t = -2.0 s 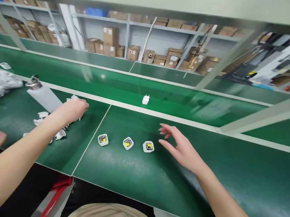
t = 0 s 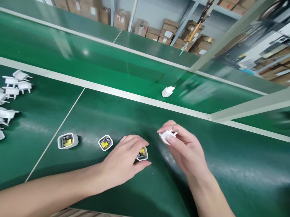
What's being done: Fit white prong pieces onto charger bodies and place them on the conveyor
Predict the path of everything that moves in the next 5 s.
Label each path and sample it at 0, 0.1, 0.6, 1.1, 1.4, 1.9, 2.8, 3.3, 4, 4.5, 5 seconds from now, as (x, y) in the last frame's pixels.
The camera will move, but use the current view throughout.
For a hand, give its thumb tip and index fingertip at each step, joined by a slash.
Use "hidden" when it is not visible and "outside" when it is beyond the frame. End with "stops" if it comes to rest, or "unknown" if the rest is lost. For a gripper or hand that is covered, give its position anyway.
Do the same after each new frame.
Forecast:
white charger body: (142, 154) (142, 154) (141, 154) (137, 156) (137, 156) (137, 156) (144, 159) (120, 65) (133, 76) stops
white charger body: (106, 143) (106, 143) (106, 143) (106, 143) (106, 143) (106, 143) (106, 143) (106, 143) (106, 143) (119, 147) (129, 151)
white prong piece: (168, 136) (170, 140) (151, 153) (140, 154) (141, 154) (141, 154) (148, 156) (124, 52) (136, 69) stops
white prong piece: hidden hidden hidden hidden hidden hidden hidden hidden hidden (139, 139) (145, 131)
left hand: (147, 162)/(149, 147) (148, 161)/(149, 149) (146, 163)/(144, 147) (149, 159)/(140, 153) (146, 158)/(139, 153) (144, 158)/(138, 153) (154, 170)/(150, 154) (127, 75)/(124, 72) (58, 71)/(53, 66) (135, 133)/(144, 140) (132, 156)/(127, 147)
right hand: (168, 135)/(164, 133) (167, 134)/(164, 133) (146, 161)/(150, 153) (141, 157)/(145, 159) (139, 156)/(145, 160) (139, 157)/(147, 161) (177, 119)/(170, 121) (162, 119)/(161, 117) (162, 116)/(160, 116) (138, 131)/(137, 125) (148, 124)/(144, 125)

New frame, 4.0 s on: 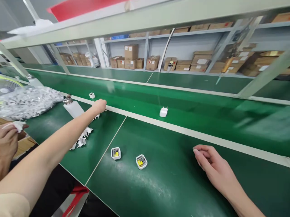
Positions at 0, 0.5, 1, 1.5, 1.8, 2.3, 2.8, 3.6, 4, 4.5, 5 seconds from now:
white charger body: (141, 162) (151, 171) (161, 180) (172, 190) (171, 189) (165, 189) (166, 190) (168, 189) (169, 190) (169, 193) (168, 193)
white prong piece: hidden (171, 163) (176, 160) (176, 162) (175, 169) (166, 184) (167, 183) (173, 186) (173, 186) (173, 189) (173, 189)
left hand: (113, 108)/(111, 105) (165, 156)/(172, 164) (163, 187)/(158, 175) (164, 191)/(164, 182) (169, 193)/(169, 183) (168, 193)/(165, 183) stops
right hand: (194, 149)/(194, 150) (167, 156)/(166, 152) (176, 152)/(173, 154) (176, 156)/(172, 154) (174, 164)/(170, 157) (171, 184)/(163, 179) (175, 185)/(163, 179) (165, 182)/(165, 178) (163, 183)/(162, 175) (164, 185)/(162, 177) (164, 185)/(161, 178)

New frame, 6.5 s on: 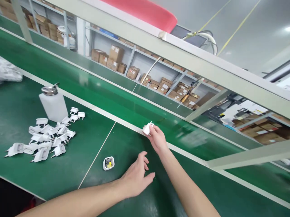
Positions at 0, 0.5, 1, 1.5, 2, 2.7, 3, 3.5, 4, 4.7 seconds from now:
white charger body: (146, 130) (172, 140) stops
white charger body: hidden (160, 127) (163, 130) (146, 171) (147, 173) (148, 176) (149, 179) (147, 180) stops
white prong piece: (150, 125) (173, 137) stops
white prong piece: hidden hidden hidden hidden (161, 171) (156, 176) (155, 178) (151, 180) stops
left hand: (153, 175)/(147, 155) (139, 195)/(138, 181) (72, 133)/(75, 135) (95, 136)/(102, 134) (174, 177)/(170, 164) (154, 186)/(153, 170) (155, 189)/(152, 175) (154, 185)/(148, 174) (154, 183)/(148, 176) (154, 182)/(148, 175)
right hand: (149, 123)/(146, 125) (147, 116)/(151, 113) (161, 127)/(161, 128) (146, 178)/(143, 165) (165, 173)/(168, 165) (164, 174)/(160, 169) (158, 175)/(155, 170) (156, 177)/(152, 172) (152, 176)/(151, 174) (153, 176)/(151, 174)

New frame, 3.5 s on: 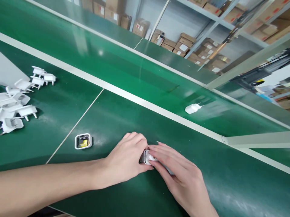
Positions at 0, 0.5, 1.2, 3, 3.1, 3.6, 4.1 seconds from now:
white charger body: (83, 141) (83, 141) (83, 141) (83, 141) (83, 141) (83, 141) (135, 146)
white charger body: (145, 157) (145, 157) (144, 156) (228, 126) stops
white prong piece: (150, 157) (152, 158) (152, 156) (238, 124) stops
white prong piece: hidden hidden hidden (58, 110) (96, 128) (151, 159) (161, 153)
left hand: (151, 165)/(145, 154) (152, 164)/(144, 156) (152, 163)/(144, 155) (57, 104)/(64, 108) (85, 119)/(91, 127) (104, 164)/(108, 128) (140, 152)/(141, 136)
right hand: (154, 160)/(148, 155) (148, 159)/(147, 156) (150, 158)/(147, 156) unknown

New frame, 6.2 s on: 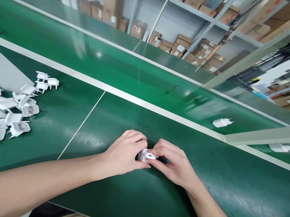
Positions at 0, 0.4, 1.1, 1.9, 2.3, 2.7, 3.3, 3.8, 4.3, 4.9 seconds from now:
white prong piece: (150, 156) (150, 156) (149, 157) (151, 157) (150, 156) (151, 154) (165, 152) (149, 156) stops
left hand: (150, 166)/(143, 154) (151, 166)/(145, 154) (149, 164)/(151, 153) (147, 164)/(148, 153) (145, 161)/(145, 154) (146, 161)/(144, 154) (144, 162)/(146, 155) (147, 163)/(144, 155) (147, 163)/(145, 155) (149, 165)/(146, 155)
right hand: (148, 157)/(150, 159) (148, 158)/(150, 159) (165, 145)/(163, 142) (147, 159)/(147, 156) (148, 157)/(147, 156) (147, 156)/(146, 153) (164, 155)/(162, 146) (147, 160)/(149, 156) (149, 159)/(149, 159) (146, 158)/(149, 162)

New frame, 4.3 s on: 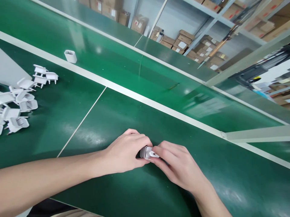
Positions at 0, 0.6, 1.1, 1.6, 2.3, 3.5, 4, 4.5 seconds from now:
white prong piece: (153, 154) (152, 154) (153, 153) (152, 153) (150, 140) (164, 151) (153, 156) (149, 156)
left hand: (149, 160)/(148, 152) (151, 162)/(148, 152) (152, 163)/(147, 153) (151, 162)/(149, 152) (152, 156)/(150, 138) (151, 166)/(150, 154) (151, 168)/(145, 156) (151, 167)/(145, 155)
right hand: (152, 156)/(151, 156) (149, 155)/(152, 160) (149, 156)/(155, 162) (148, 158)/(151, 160) (162, 147)/(163, 137) (164, 149)/(158, 145) (152, 161)/(155, 161) (152, 160)/(155, 164)

